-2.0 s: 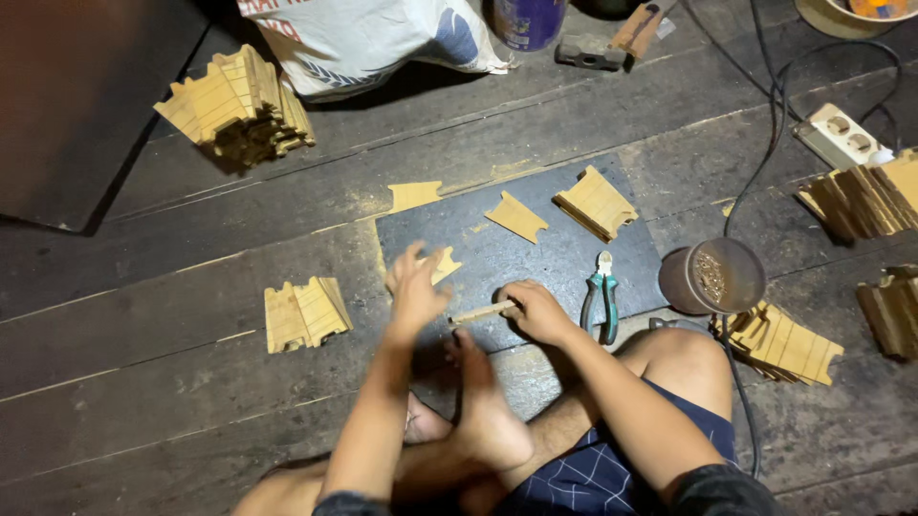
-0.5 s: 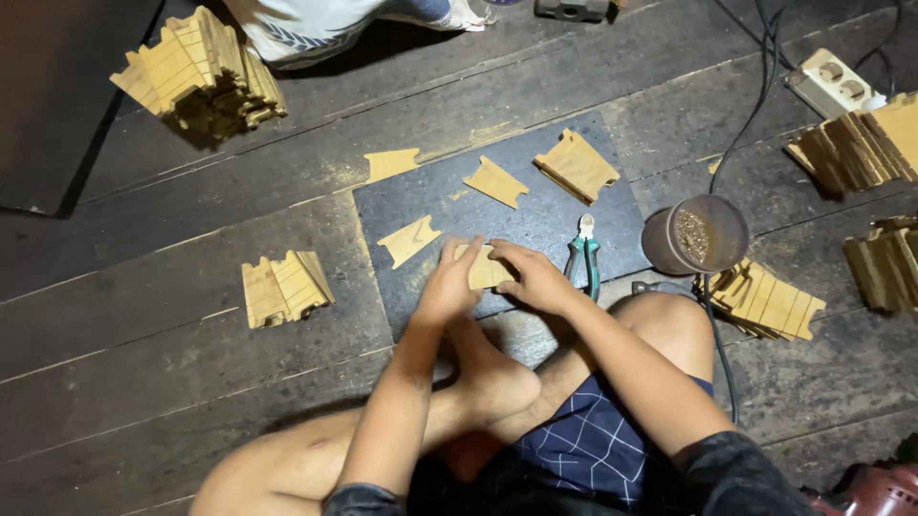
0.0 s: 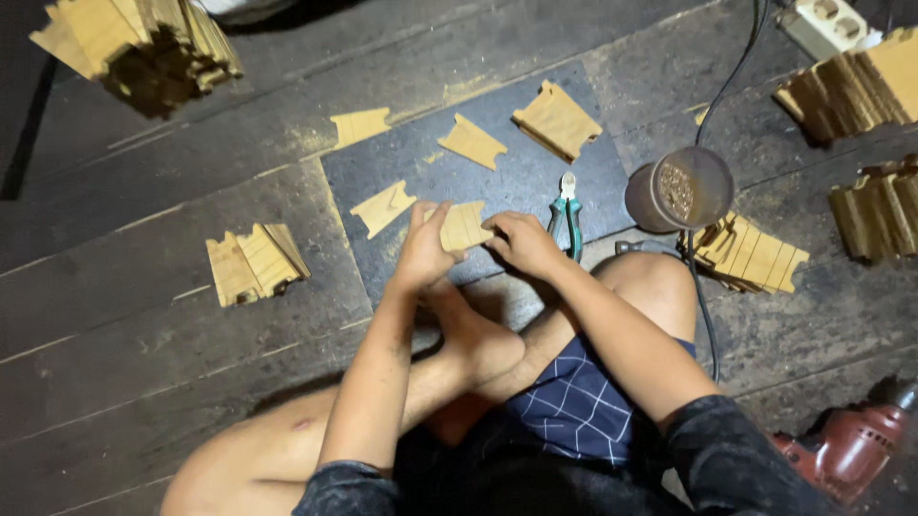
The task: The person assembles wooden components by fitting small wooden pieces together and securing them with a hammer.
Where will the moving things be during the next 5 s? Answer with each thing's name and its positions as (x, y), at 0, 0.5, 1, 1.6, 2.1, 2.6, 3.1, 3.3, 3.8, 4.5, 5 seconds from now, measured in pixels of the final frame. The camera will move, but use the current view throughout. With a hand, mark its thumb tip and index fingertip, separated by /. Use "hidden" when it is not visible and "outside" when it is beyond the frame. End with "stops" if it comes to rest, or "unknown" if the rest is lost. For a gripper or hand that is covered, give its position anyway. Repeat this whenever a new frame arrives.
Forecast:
left hand: (467, 257)/(450, 204) (463, 255)/(450, 206) (459, 253)/(452, 205) (458, 256)/(456, 208) (467, 255)/(458, 207) (459, 252)/(460, 209) (467, 250)/(460, 207) (466, 249)/(460, 206) (466, 249)/(459, 205) (467, 251)/(459, 205) (463, 238)/(455, 192)
right hand: (487, 240)/(484, 229) (489, 243)/(492, 239) (670, 160)/(663, 139) (689, 182)/(690, 184) (683, 176)/(694, 184) (553, 210)/(555, 214) (485, 239)/(486, 237) (484, 238)/(486, 235) (482, 242)/(484, 238) (706, 291)/(706, 290) (654, 300)/(655, 286)

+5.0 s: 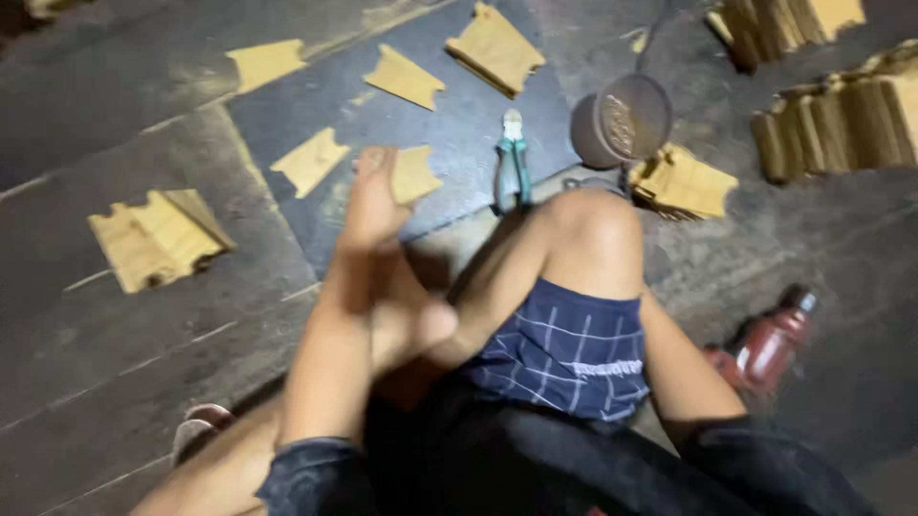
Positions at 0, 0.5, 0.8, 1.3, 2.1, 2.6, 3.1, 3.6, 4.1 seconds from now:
claw hammer with red and black handle: hidden (674, 260) (671, 257) (500, 221) (474, 220) (472, 222) (476, 217) (470, 226) (458, 221)
right hand: (598, 261)/(599, 248) (679, 294)/(663, 284) (649, 284)/(652, 244) (483, 241)/(498, 205) (470, 247)/(471, 202) (472, 250)/(478, 214) (473, 244)/(480, 221) (466, 249)/(473, 236) (463, 246)/(461, 213)

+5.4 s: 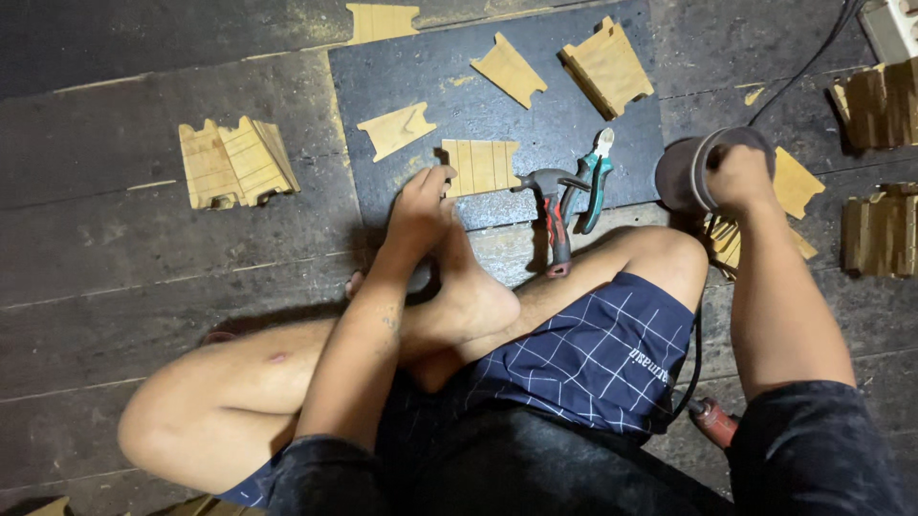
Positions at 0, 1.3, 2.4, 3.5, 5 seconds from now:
wide grooved wooden panel assembly: (480, 166) (470, 141) (474, 155) stops
claw hammer with red and black handle: (555, 218) (555, 218) (555, 218) (555, 218) (516, 206)
left hand: (443, 208)/(452, 177) (447, 271)/(444, 267) (451, 194)/(444, 189) (459, 193)/(451, 186) (453, 188)/(451, 186)

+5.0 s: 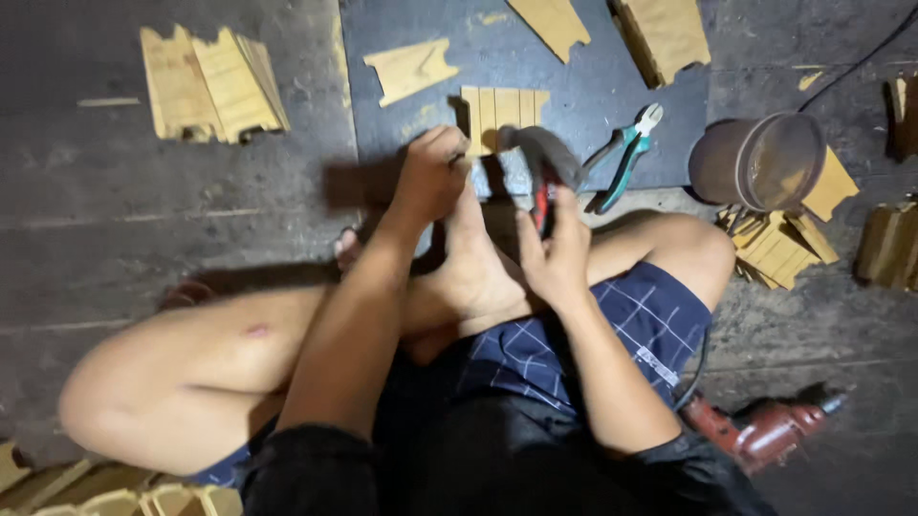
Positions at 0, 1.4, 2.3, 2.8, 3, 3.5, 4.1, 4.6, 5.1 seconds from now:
wide grooved wooden panel assembly: (502, 118) (502, 118) (567, 155) (599, 149) (578, 153) (581, 155) (558, 146) (492, 127) (472, 133)
narrow notched wooden panel: (410, 70) (410, 70) (410, 70) (407, 97) (422, 110) (458, 139) (436, 144) (446, 150) hidden
claw hammer with red and black handle: (545, 189) (597, 158) (622, 154) stops
left hand: (467, 155)/(466, 153) (479, 151)/(466, 140) (514, 185)/(504, 154) (407, 116)/(415, 84) (457, 119)/(495, 117) (446, 147)/(471, 113) (433, 167)/(437, 107) (446, 164)/(440, 121) (450, 168)/(437, 151)
right hand: (522, 212)/(552, 176) (563, 191)/(604, 142) (554, 153)/(553, 158) (574, 172)/(611, 136) (551, 181)/(602, 130) (580, 169)/(603, 136) (533, 197)/(578, 135) (500, 180)/(515, 91) (499, 169)/(501, 133)

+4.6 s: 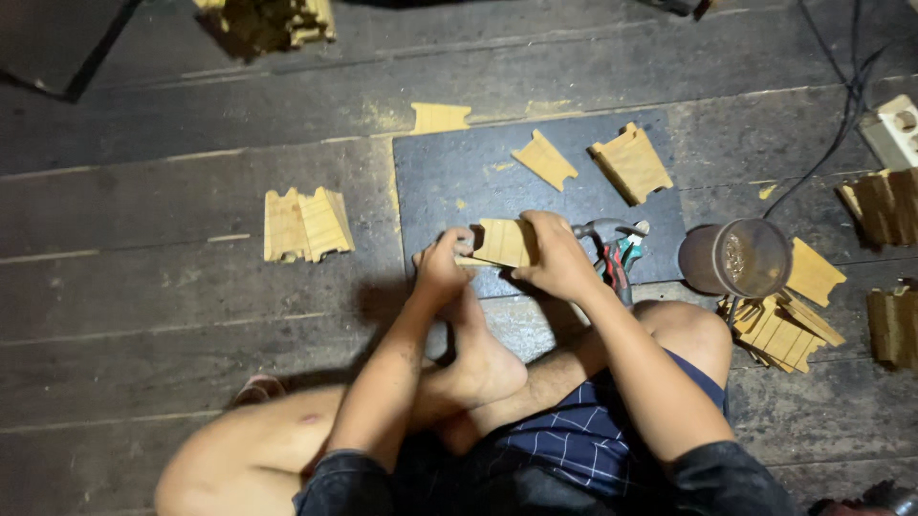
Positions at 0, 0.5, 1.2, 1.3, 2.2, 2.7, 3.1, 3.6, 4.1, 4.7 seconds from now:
left hand: (474, 272)/(468, 240) (477, 275)/(466, 262) (497, 274)/(497, 227) stops
right hand: (515, 281)/(521, 217) (515, 273)/(514, 246) (521, 269)/(524, 258) (521, 268)/(526, 257) (747, 273)/(743, 267) (740, 253)/(745, 251) (764, 237)/(768, 236) (533, 259)/(528, 239) (515, 262)/(517, 245) (584, 268)/(611, 254)

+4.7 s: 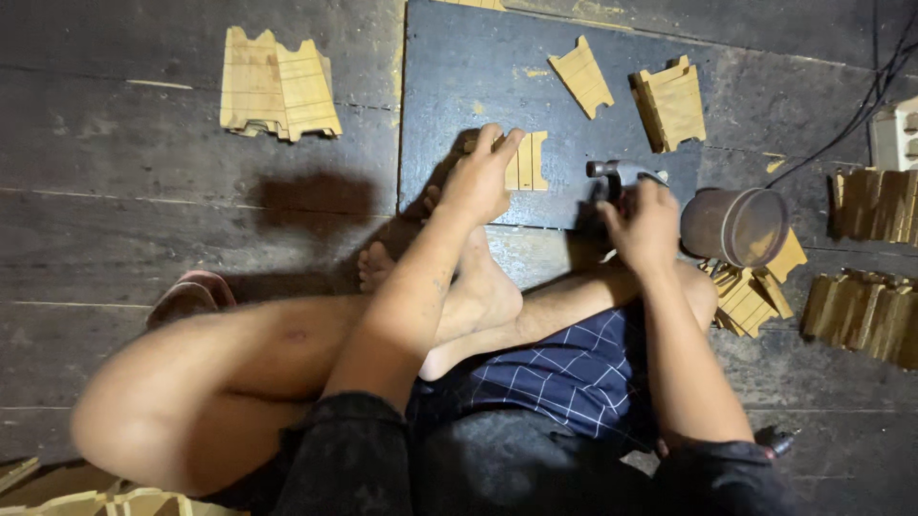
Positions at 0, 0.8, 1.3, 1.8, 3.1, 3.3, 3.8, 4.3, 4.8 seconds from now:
claw hammer with red and black handle: (625, 193) (590, 207) (572, 207) (570, 211) (613, 188) (601, 176) (598, 192) stops
left hand: (503, 194)/(520, 135) (505, 193)/(521, 136) (495, 192)/(519, 136) (496, 192)/(519, 137) (505, 196)/(519, 137) (494, 196)/(511, 138) (471, 192)/(482, 145) (468, 189)/(472, 171) (469, 189)/(472, 175)
right hand: (598, 206)/(630, 195) (576, 237)/(590, 208) (562, 243)/(565, 215) (561, 246)/(565, 222) (591, 215)/(613, 175) (591, 192)/(610, 153) (758, 192)/(756, 181) (732, 216)/(734, 207) (753, 182)/(755, 182)

